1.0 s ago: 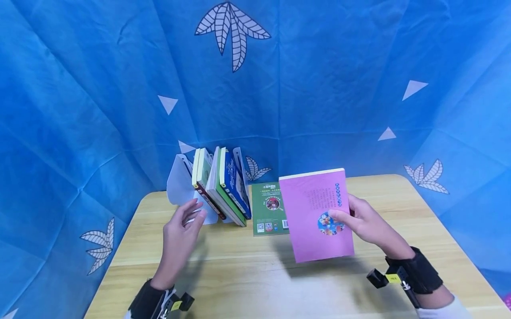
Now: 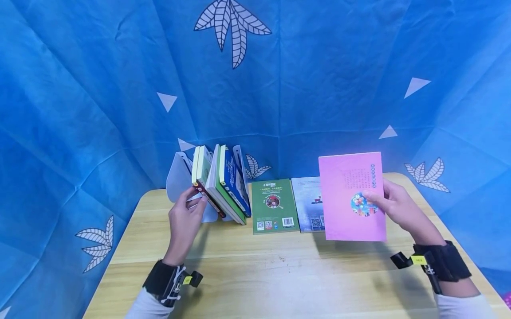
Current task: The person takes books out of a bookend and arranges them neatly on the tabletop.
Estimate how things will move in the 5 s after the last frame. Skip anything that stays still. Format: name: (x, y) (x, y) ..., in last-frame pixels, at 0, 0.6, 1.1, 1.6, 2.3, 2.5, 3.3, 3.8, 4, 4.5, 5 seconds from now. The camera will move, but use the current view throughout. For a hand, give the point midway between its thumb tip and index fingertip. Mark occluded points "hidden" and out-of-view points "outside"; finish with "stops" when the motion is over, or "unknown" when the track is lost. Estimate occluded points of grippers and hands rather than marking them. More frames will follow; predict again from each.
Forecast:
pink book: (353, 197) (369, 193) (372, 193) (369, 194) (364, 198) (363, 198) stops
left hand: (194, 192) (195, 189) (196, 188) (196, 189) (197, 189) (197, 189) (197, 191) (195, 192) (194, 193) (192, 197) (189, 202)
right hand: (358, 188) (375, 183) (374, 183) (367, 183) (363, 187) (362, 188) (362, 191) (365, 193) (366, 195) stops

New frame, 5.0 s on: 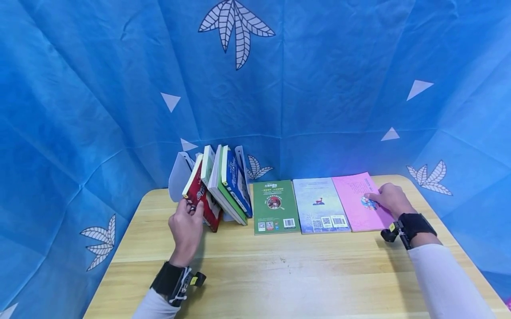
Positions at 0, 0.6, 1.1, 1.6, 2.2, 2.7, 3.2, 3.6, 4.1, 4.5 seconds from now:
red Diary of a Wimpy Kid book: (200, 195) (198, 202) (197, 208) (195, 214) (192, 223) (193, 229) (204, 236) (228, 240) (252, 242) (267, 245)
left hand: (191, 201) (183, 209) (179, 214) (175, 221) (170, 232) (169, 238) (179, 244) (202, 246) (226, 248) (241, 248)
right hand: (367, 200) (368, 201) (368, 199) (355, 187) (334, 191) (321, 198) (305, 209) (293, 222) (283, 230) (285, 230)

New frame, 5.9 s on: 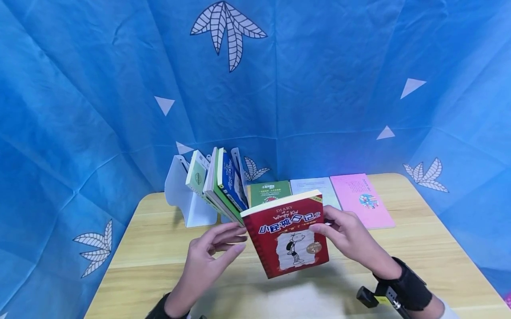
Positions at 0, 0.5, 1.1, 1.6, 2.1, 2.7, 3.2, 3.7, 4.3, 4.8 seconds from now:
red Diary of a Wimpy Kid book: (288, 236) (306, 225) (323, 218) (345, 207) (366, 200) (382, 192) (393, 191) (408, 190) (420, 193) (422, 192)
left hand: (235, 235) (204, 216) (185, 199) (182, 193) (187, 186) (189, 185) (189, 185) (191, 184) stops
right hand: (307, 224) (324, 212) (342, 206) (363, 195) (386, 186) (399, 178) (410, 175) (427, 173) (437, 176) (437, 173)

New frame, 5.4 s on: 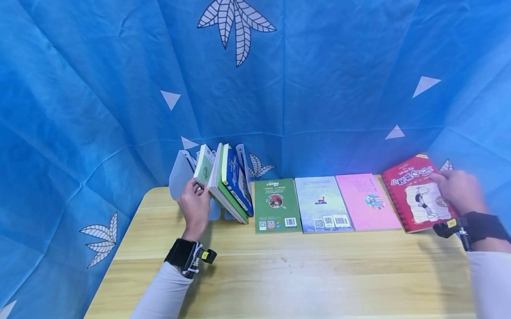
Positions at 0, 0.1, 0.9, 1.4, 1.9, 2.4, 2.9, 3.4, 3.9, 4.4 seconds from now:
red Diary of a Wimpy Kid book: (420, 194) (416, 194) (410, 193) (408, 198) (410, 200) stops
pale green illustrated book: (208, 177) (208, 177) (208, 177) (208, 178) (209, 180) (209, 185) (206, 192) (201, 200) (196, 208) (194, 215)
left hand: (198, 180) (198, 180) (199, 180) (199, 180) (199, 182) (196, 187) (190, 193) (181, 198) (172, 205) (165, 214)
right hand: (431, 173) (428, 173) (419, 176) (423, 191) (423, 194) (422, 196) (421, 196) (421, 197) (410, 183) (381, 180)

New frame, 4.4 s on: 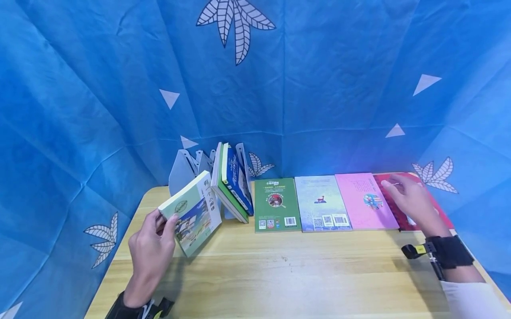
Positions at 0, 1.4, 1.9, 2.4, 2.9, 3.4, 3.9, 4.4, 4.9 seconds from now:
pale green illustrated book: (193, 214) (235, 227) (253, 236) (270, 247) (277, 250) (283, 249) (292, 246) (314, 236) (339, 231)
left hand: (164, 213) (203, 224) (222, 232) (239, 240) (245, 242) (250, 238) (250, 228) (235, 214) (216, 203)
right hand: (381, 179) (314, 213) (300, 226) (291, 237) (291, 241) (299, 243) (310, 239) (331, 230) (356, 224)

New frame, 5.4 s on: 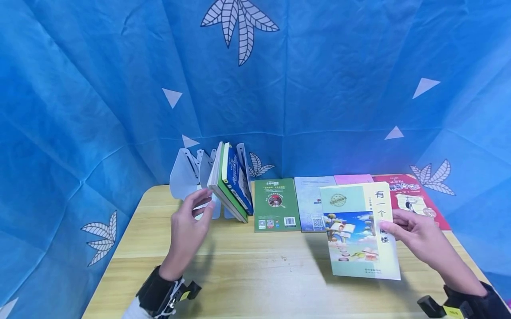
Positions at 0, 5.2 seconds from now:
left hand: (204, 197) (215, 189)

